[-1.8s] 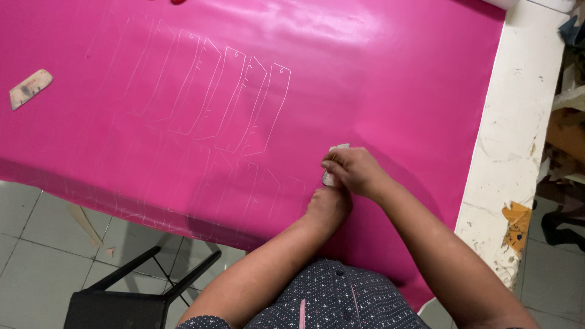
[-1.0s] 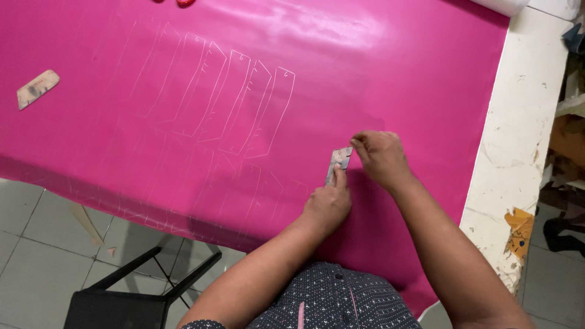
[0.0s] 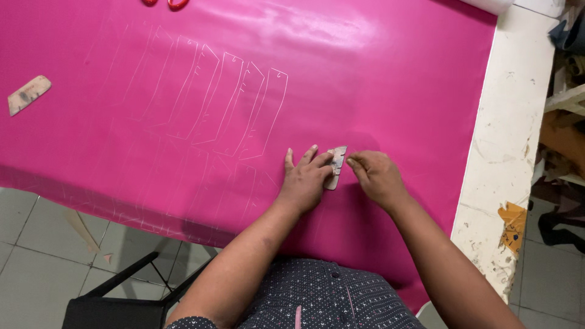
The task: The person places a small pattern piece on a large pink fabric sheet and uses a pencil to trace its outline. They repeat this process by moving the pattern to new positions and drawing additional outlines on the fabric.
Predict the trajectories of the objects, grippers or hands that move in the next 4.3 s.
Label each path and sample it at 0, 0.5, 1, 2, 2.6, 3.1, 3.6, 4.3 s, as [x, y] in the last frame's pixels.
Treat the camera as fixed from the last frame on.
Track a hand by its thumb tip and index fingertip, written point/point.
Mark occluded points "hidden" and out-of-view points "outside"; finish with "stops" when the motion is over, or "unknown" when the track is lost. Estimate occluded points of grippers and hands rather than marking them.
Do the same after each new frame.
small notched beige pattern piece: [336, 166] [335, 167] [335, 167] [335, 168] [335, 167] [313, 160] stops
thin tracing pencil: [348, 159] [348, 172] [345, 181] [347, 162] [359, 196] [331, 177] hidden hidden
left hand: [321, 178]/[331, 173] [324, 176]/[325, 177] [317, 177]/[325, 178] [326, 183]/[322, 182] [322, 182]/[325, 174] [298, 170]/[299, 150] [302, 169]/[305, 148] [302, 169]/[305, 149]
right hand: [349, 162]/[351, 160] [347, 173]/[349, 171] [345, 183]/[347, 181] [349, 163]/[350, 161] [360, 168]/[352, 173] [331, 185]/[326, 170] [326, 194]/[320, 167] [324, 197]/[319, 168]

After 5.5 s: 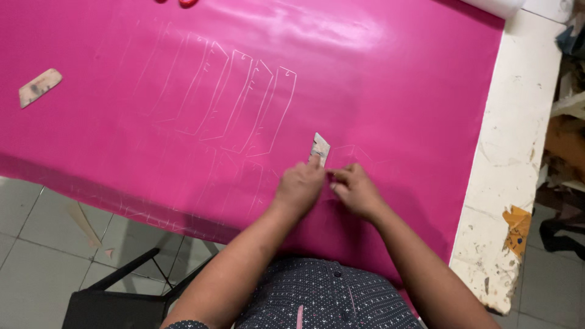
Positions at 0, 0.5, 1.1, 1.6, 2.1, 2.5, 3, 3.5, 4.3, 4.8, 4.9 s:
thin tracing pencil: [334, 177] [308, 161] [311, 154] [317, 142] [317, 137] [321, 133] [326, 124] [334, 152] [339, 127] [334, 141] [337, 145]
left hand: [315, 178]/[317, 171] [328, 195]/[323, 182] [330, 190]/[314, 161] [329, 188]/[315, 159] [327, 184]/[314, 158] [323, 181]/[322, 178] [315, 170]/[321, 166] [307, 178]/[316, 170] stops
right hand: [331, 183]/[331, 168] [309, 159]/[310, 159] [311, 154]/[313, 153] [314, 147]/[317, 145] [317, 139]/[320, 137] [320, 134]/[324, 134] [327, 125]/[329, 124] [334, 155]/[332, 145] [339, 130]/[338, 128] [335, 143]/[335, 139] [337, 145]/[338, 142]

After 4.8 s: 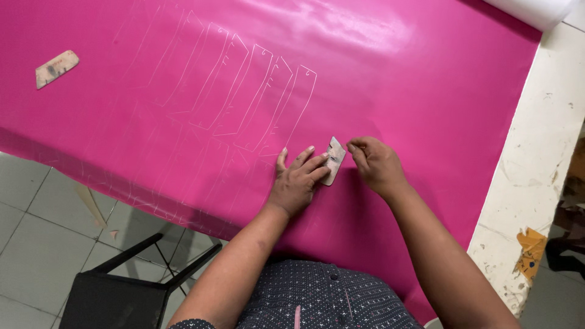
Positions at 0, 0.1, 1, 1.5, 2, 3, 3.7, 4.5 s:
small notched beige pattern piece: [334, 161] [334, 160] [335, 158] [335, 160] [341, 169] [334, 160] [321, 156] [325, 155]
thin tracing pencil: [350, 144] [353, 149] [325, 181] [351, 148] [348, 145] [362, 161] [341, 179] [334, 180]
left hand: [316, 180]/[328, 169] [316, 179]/[329, 169] [317, 174]/[328, 169] [327, 182]/[328, 169] [333, 191]/[333, 178] [317, 178]/[327, 169] [302, 164]/[305, 142] [310, 169]/[317, 145]
right hand: [351, 147]/[352, 143] [353, 150]/[355, 146] [328, 186]/[328, 181] [354, 152]/[353, 149] [350, 145]/[353, 144] [364, 159]/[354, 164] [334, 180]/[333, 169] [326, 189]/[332, 164]

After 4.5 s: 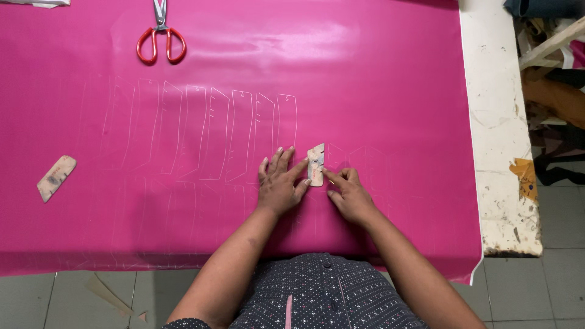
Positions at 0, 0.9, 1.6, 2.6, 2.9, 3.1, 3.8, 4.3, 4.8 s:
thin tracing pencil: [333, 184] [332, 183] [335, 175] [312, 147] [323, 142] [329, 139] [331, 148] [333, 162] [333, 170]
left hand: [309, 182]/[306, 159] [309, 183]/[305, 161] [317, 186]/[317, 178] [325, 191]/[315, 171] [324, 190]/[320, 179] [323, 188]/[320, 181] [314, 183]/[317, 182] [309, 178]/[315, 164] [313, 181]/[314, 172]
right hand: [329, 194]/[325, 170] [329, 193]/[325, 172] [330, 177]/[331, 170] [312, 145]/[314, 144] [322, 142]/[325, 141] [328, 139]/[330, 139] [330, 149]/[332, 148] [333, 164]/[334, 162] [334, 173]/[334, 170]

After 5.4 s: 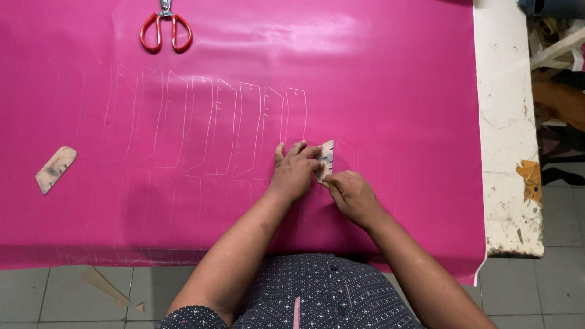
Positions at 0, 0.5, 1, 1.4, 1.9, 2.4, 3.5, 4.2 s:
small notched beige pattern piece: [326, 161] [325, 161] [326, 162] [326, 161] [319, 155] [312, 159] [284, 158] [288, 158]
thin tracing pencil: [325, 182] [327, 169] [334, 155] [369, 171] [428, 200] [423, 192] hidden [471, 175]
left hand: [312, 169]/[322, 167] [319, 171]/[320, 168] [318, 177]/[319, 167] [316, 175]/[320, 162] [321, 178]/[313, 165] [315, 178]/[301, 160] [281, 174]/[264, 161] [284, 174]/[269, 160]
right hand: [326, 185]/[327, 181] [331, 170]/[332, 168] [333, 156]/[334, 153] [371, 167]/[363, 168] [423, 204]/[427, 193] [418, 193]/[425, 178] [338, 204]/[334, 184] [457, 170]/[457, 166]

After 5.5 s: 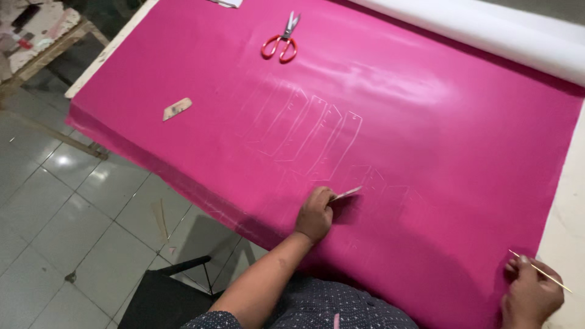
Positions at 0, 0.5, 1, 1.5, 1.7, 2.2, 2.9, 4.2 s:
small notched beige pattern piece: [346, 195] [309, 178] [245, 153] stops
thin tracing pencil: [540, 271] [497, 261] [377, 213] [373, 206] [371, 207] [364, 206] [352, 203] [535, 296]
large pink fabric sheet: [329, 137] [329, 137] [329, 137] [280, 100] [272, 100] [265, 99] [264, 101] [355, 142]
left hand: [326, 207]/[333, 197] [297, 185]/[298, 180] [232, 163]/[223, 145] [108, 134]/[105, 137] [101, 126]/[95, 123] [96, 120]/[89, 113] [99, 126]/[83, 107] [286, 179]/[281, 164]
right hand: [523, 262]/[527, 260] [514, 254]/[497, 251] [379, 201]/[368, 207] [365, 185]/[356, 196] [366, 189]/[359, 199] [361, 195]/[355, 202] [350, 195]/[345, 200] [520, 280]/[524, 279]

